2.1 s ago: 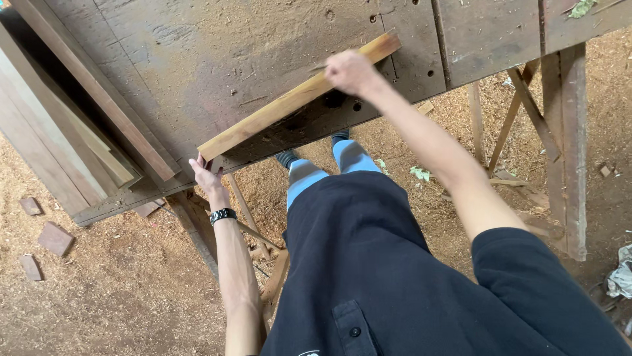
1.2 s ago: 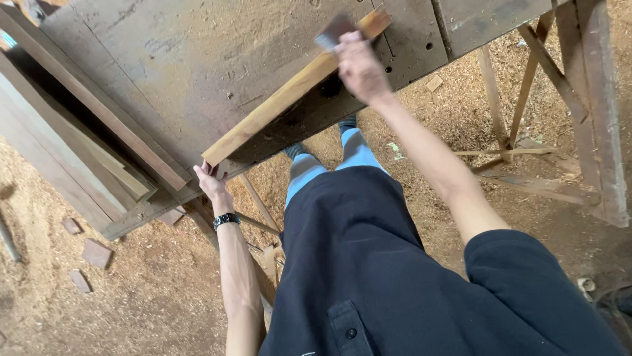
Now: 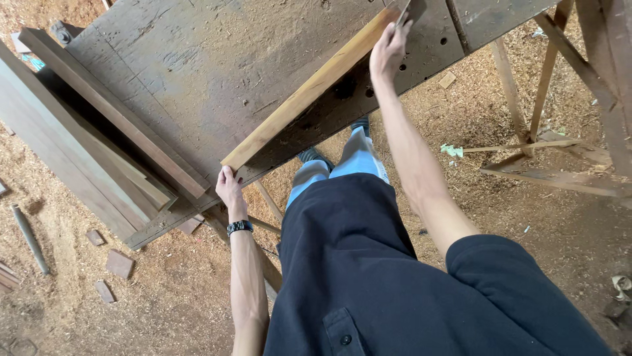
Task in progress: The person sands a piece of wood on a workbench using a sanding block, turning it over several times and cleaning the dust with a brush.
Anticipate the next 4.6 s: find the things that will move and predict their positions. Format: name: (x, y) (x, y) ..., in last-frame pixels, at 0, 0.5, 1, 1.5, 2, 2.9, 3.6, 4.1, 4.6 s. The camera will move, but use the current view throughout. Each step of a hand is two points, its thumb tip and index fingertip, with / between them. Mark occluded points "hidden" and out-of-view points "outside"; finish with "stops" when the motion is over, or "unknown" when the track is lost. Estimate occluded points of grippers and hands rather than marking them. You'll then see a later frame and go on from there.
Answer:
wooden plank with a rough dark face: (311, 89) (307, 88) (306, 89) (304, 90) (292, 109) (298, 111) (299, 111) (317, 105) (322, 106)
flat square sanding block: (410, 13) (403, 12) (378, 35) (330, 61) (303, 115) (236, 163) (262, 155) (420, 88) (432, 118)
left hand: (226, 167)/(230, 163) (221, 165)/(225, 162) (223, 161)/(227, 158) (220, 163)/(220, 160) (218, 171)/(219, 169) (206, 181)/(230, 159) (199, 186)/(223, 162) (258, 174)/(237, 154) (257, 178)/(256, 175)
right hand: (396, 19)/(400, 10) (389, 21)/(391, 14) (358, 57)/(361, 42) (336, 90)/(327, 71) (324, 124)/(305, 117) (259, 165)/(241, 163) (279, 157)/(264, 155) (434, 97)/(429, 97) (450, 114)/(445, 119)

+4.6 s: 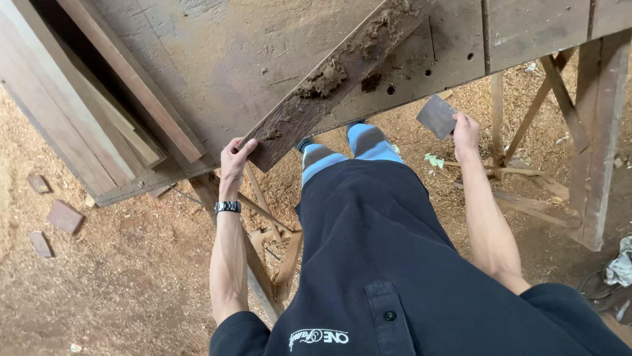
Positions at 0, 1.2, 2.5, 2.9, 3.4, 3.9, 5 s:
wooden plank with a rough dark face: (338, 79) (329, 84) (333, 90) (331, 88) (330, 87) (329, 90) (346, 76)
flat square sanding block: (437, 117) (315, 105) (341, 67) (392, 35) (318, 113) (338, 76) (376, 39)
left hand: (255, 142)/(251, 139) (258, 151)/(260, 155) (260, 145)/(260, 149) stops
right hand: (456, 115)/(451, 119) (316, 122)/(317, 119) (350, 77)/(353, 78) (407, 32)/(407, 34) (320, 122)/(313, 112) (340, 80)/(339, 79) (383, 51)/(386, 62)

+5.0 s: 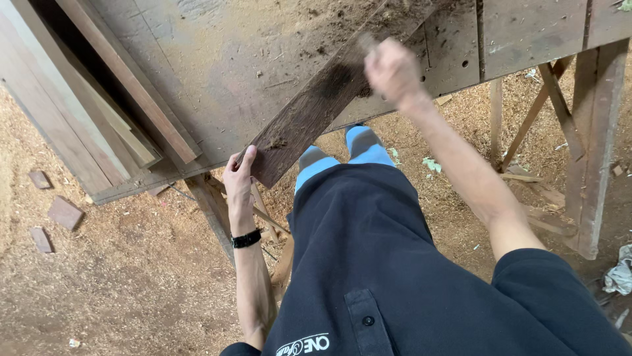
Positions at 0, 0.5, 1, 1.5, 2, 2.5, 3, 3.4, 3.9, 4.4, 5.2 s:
wooden plank with a rough dark face: (338, 83) (336, 84) (332, 86) (333, 84) (335, 86) (334, 86) (333, 78) (328, 75) (314, 94) (310, 110) (330, 97)
flat square sanding block: (368, 44) (360, 53) (370, 38) (365, 37) (373, 27) (419, 11) (386, 11) (330, 96) (285, 140) (265, 180) (298, 123)
left hand: (252, 149)/(253, 153) (248, 152)/(247, 153) (245, 152)/(245, 153) (247, 152)/(246, 154) (248, 154)/(246, 156) (248, 155)/(246, 156) (218, 153)/(230, 160) (230, 149)/(246, 150) (230, 157)/(246, 158) (235, 163)/(250, 157) (241, 160)/(258, 161)
right hand: (375, 57)/(379, 68) (368, 61)/(375, 70) (377, 44)/(378, 43) (371, 50)/(371, 52) (378, 34)/(385, 44) (417, 18)/(418, 30) (404, 8)/(411, 16) (327, 100)/(341, 101) (304, 151)/(295, 151) (281, 204)/(265, 181) (308, 141)/(314, 139)

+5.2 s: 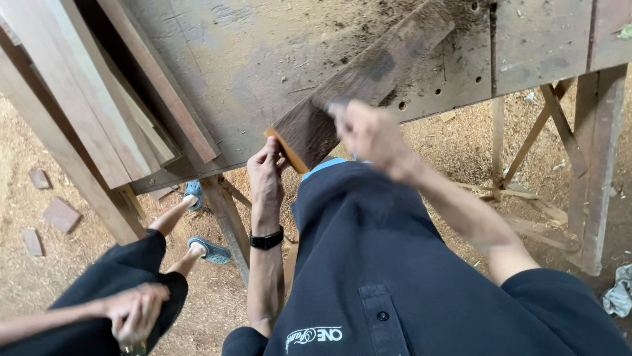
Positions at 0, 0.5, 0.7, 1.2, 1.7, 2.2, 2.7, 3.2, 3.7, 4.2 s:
wooden plank with a rough dark face: (363, 83) (362, 79) (367, 80) (366, 75) (375, 69) (370, 61) (372, 57) (371, 62) (370, 62) (363, 65)
flat square sanding block: (332, 106) (366, 88) (448, 60) (472, 109) (424, 45) (433, 12) (461, 5) (462, 10) (406, 17) (371, 18)
left hand: (270, 141)/(286, 144) (259, 146)/(264, 153) (275, 137)/(274, 143) (275, 120)/(270, 127) (286, 138)/(285, 149) (277, 127)/(278, 144) (276, 125)/(280, 139) (275, 129)/(278, 151) (273, 129)/(276, 147) (269, 128)/(272, 147)
right hand: (341, 124)/(346, 123) (374, 99)/(385, 101) (448, 69)/(447, 80) (468, 114)/(467, 119) (433, 61)/(420, 53) (440, 36)/(415, 22) (478, 10)/outside (471, 17)/(453, 3) (420, 36)/(406, 37) (382, 38)/(362, 19)

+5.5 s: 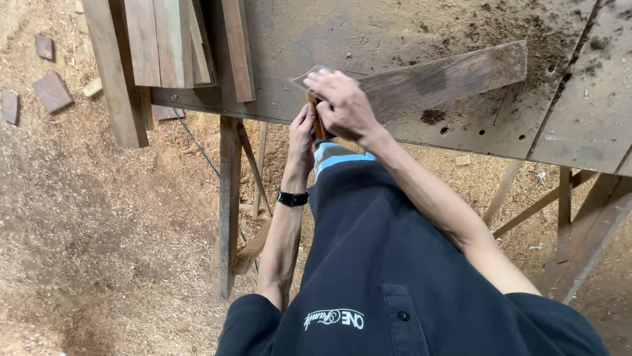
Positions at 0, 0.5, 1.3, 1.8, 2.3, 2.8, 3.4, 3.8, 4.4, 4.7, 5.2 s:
flat square sanding block: (314, 81) (371, 69) (300, 80) (375, 63) (500, 51) (507, 51) (522, 45) (392, 56) (365, 61) (386, 61) (324, 79)
left hand: (310, 105)/(321, 101) (305, 105)/(316, 100) (294, 94)/(306, 89) (293, 95)/(306, 91) (298, 97)/(309, 95) (299, 94)/(310, 93) (306, 91)/(314, 90) (308, 91)/(319, 92) (310, 91)/(319, 89) (307, 95)/(315, 90) (307, 92)/(313, 87)
right hand: (334, 99)/(315, 81) (376, 81)/(363, 67) (311, 106)/(296, 81) (381, 76)/(370, 63) (498, 58)/(490, 48) (513, 61)/(497, 54) (525, 58)/(511, 45) (393, 78)/(383, 58) (366, 82)/(356, 65) (394, 88)/(378, 65) (343, 107)/(322, 83)

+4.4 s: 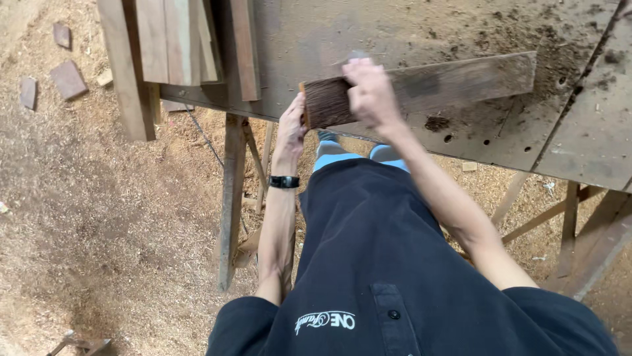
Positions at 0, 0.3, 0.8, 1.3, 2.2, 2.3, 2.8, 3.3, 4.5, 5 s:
wooden plank with a rough dark face: (419, 89) (414, 89) (409, 92) (401, 93) (403, 93) (405, 95) (415, 100) (408, 104) (425, 107) (439, 112)
flat square sanding block: (357, 66) (377, 67) (313, 83) (298, 97) (348, 105) (380, 81) (430, 74) (437, 80) (494, 114) (445, 112)
left hand: (301, 94)/(311, 92) (299, 98)/(307, 93) (298, 96)/(305, 90) (285, 95)/(295, 88) (288, 98)/(297, 93) (289, 98)/(298, 96) (297, 105)/(307, 115) (297, 104)/(309, 113) (312, 120)/(323, 125) (321, 128)/(331, 132)
right hand: (357, 87)/(347, 70) (385, 95)/(369, 71) (332, 112)/(311, 87) (315, 125)/(292, 101) (363, 132)/(344, 111) (393, 108)/(382, 85) (438, 92)/(425, 79) (445, 98)/(434, 83) (477, 116)/(502, 110) (473, 123)/(479, 114)

